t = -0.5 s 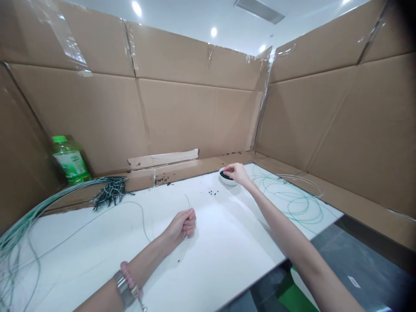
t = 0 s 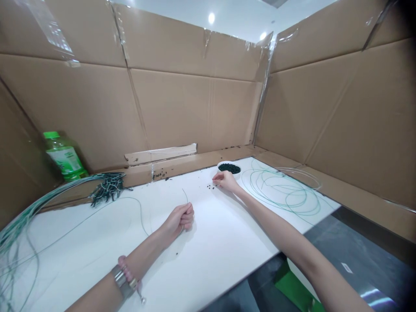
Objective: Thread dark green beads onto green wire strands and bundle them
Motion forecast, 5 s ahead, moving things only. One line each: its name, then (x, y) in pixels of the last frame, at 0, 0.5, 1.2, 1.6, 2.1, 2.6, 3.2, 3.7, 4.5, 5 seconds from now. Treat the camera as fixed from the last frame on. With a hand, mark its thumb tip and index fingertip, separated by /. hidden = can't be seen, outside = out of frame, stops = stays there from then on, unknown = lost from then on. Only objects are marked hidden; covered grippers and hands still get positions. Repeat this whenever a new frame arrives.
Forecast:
green wire strand: (141, 214) (141, 214) (139, 212) (141, 212) (140, 211) (141, 212) (136, 208) (109, 199) (126, 210) (119, 221)
left hand: (194, 202)/(186, 214) (194, 202)/(186, 214) (190, 192)/(188, 196) (200, 198)/(201, 197) (199, 196)/(196, 199) (201, 197)/(198, 200) (191, 193)/(187, 197) (148, 178)/(125, 172) (194, 214)/(187, 224) (194, 216)/(188, 228)
right hand: (211, 179)/(212, 179) (213, 176)/(213, 176) (209, 173)/(209, 176) (196, 189)/(197, 187) (196, 190)/(197, 188) (194, 191)/(195, 189) (201, 180)/(201, 181) (211, 171)/(210, 173) (211, 179)/(210, 179) (221, 167)/(220, 166)

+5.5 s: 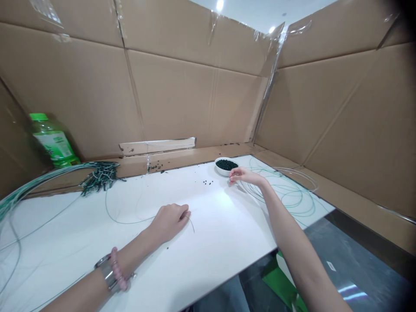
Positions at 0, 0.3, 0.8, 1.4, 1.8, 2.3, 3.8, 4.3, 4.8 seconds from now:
right hand: (228, 178)/(227, 179) (229, 180)/(227, 180) (223, 179)/(221, 179) (214, 176)/(212, 175) (208, 174)/(206, 174) (207, 161)/(206, 160) (209, 166)/(208, 166) (208, 173)/(207, 172) (207, 174)/(208, 173)

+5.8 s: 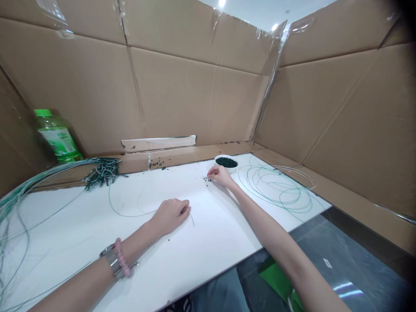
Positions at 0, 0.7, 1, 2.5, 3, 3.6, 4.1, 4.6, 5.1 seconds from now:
right hand: (206, 173)/(206, 172) (219, 156)/(220, 155) (220, 160)/(222, 158) (211, 175)/(211, 173) (211, 175)/(211, 173) (210, 175)/(210, 173) (211, 175)/(212, 173) (220, 163)/(221, 161) (218, 161)/(219, 159)

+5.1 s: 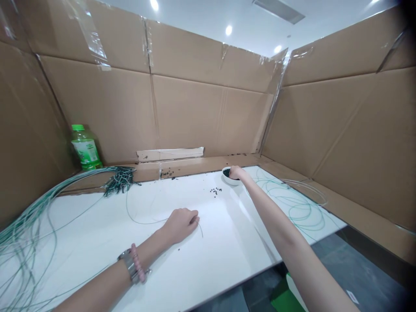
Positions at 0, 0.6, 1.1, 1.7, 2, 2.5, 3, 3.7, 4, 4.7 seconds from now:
green wire strand: (129, 216) (130, 216) (129, 216) (130, 216) (130, 216) (130, 216) (131, 217) (138, 217) (137, 220) (165, 230)
left hand: (196, 218)/(190, 227) (196, 218)/(190, 226) (196, 218)/(189, 225) (196, 219)/(189, 225) (196, 219)/(188, 225) (196, 219)/(189, 225) (198, 214)/(190, 222) (198, 202)/(192, 209) (200, 215)/(193, 217) (197, 194)/(196, 196)
right hand: (225, 173)/(226, 171) (220, 180)/(221, 178) (217, 189)/(218, 187) (220, 188)/(220, 186) (218, 189)/(218, 187) (217, 189)/(218, 187) (218, 184)/(218, 183) (191, 194)/(187, 199) (189, 194)/(186, 201) (200, 195)/(200, 204)

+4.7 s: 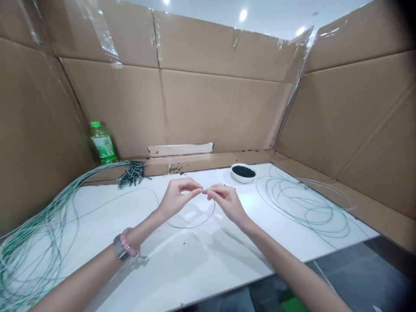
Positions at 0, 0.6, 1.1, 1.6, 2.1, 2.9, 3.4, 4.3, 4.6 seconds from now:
green wire strand: (170, 224) (168, 238) (178, 233) (178, 233) (176, 238) (185, 241) (166, 196) (123, 212) (117, 212)
dark green bead: hidden hidden hidden hidden hidden hidden (166, 131) (145, 126) (148, 130)
left hand: (203, 190)/(202, 192) (203, 189)/(201, 192) (203, 186)/(204, 192) (207, 190)/(205, 194) (205, 176)/(202, 178) (226, 184)/(222, 184) (164, 127)/(166, 133) (143, 122)/(150, 133) (145, 125)/(152, 138)
right hand: (207, 191)/(206, 200) (203, 195)/(201, 198) (206, 191)/(207, 195) (206, 191)/(206, 196) (202, 202)/(202, 207) (202, 204)/(201, 209) (189, 125)/(185, 128) (158, 136)/(143, 134) (156, 133)/(145, 136)

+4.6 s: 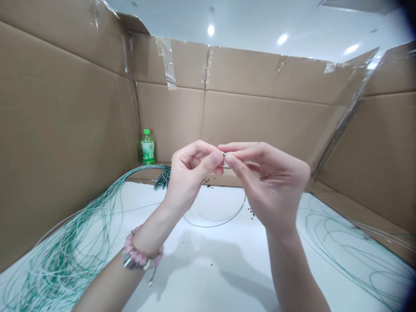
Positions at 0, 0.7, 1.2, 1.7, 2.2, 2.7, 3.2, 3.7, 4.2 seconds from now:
green wire strand: (198, 226) (198, 230) (198, 235) (198, 236) (198, 235) (199, 236) (199, 237) (201, 239) (195, 237)
dark green bead: (224, 155) (222, 154) (223, 155) (222, 154) (217, 150) (221, 152) (221, 154) (225, 155) (220, 156)
left hand: (225, 152)/(223, 162) (222, 155)/(227, 155) (224, 158)/(228, 161) (222, 154)/(227, 153) (215, 148)/(217, 150) (218, 152)/(222, 152) (219, 152)/(222, 153) (224, 156)/(229, 155) (219, 152)/(222, 157)
right hand: (229, 158)/(227, 162) (222, 156)/(227, 162) (225, 157)/(226, 162) (221, 159)/(223, 164) (228, 157)/(224, 160) (227, 160)/(223, 167) (228, 162)/(222, 166) (233, 160)/(231, 162) (230, 167)/(228, 168)

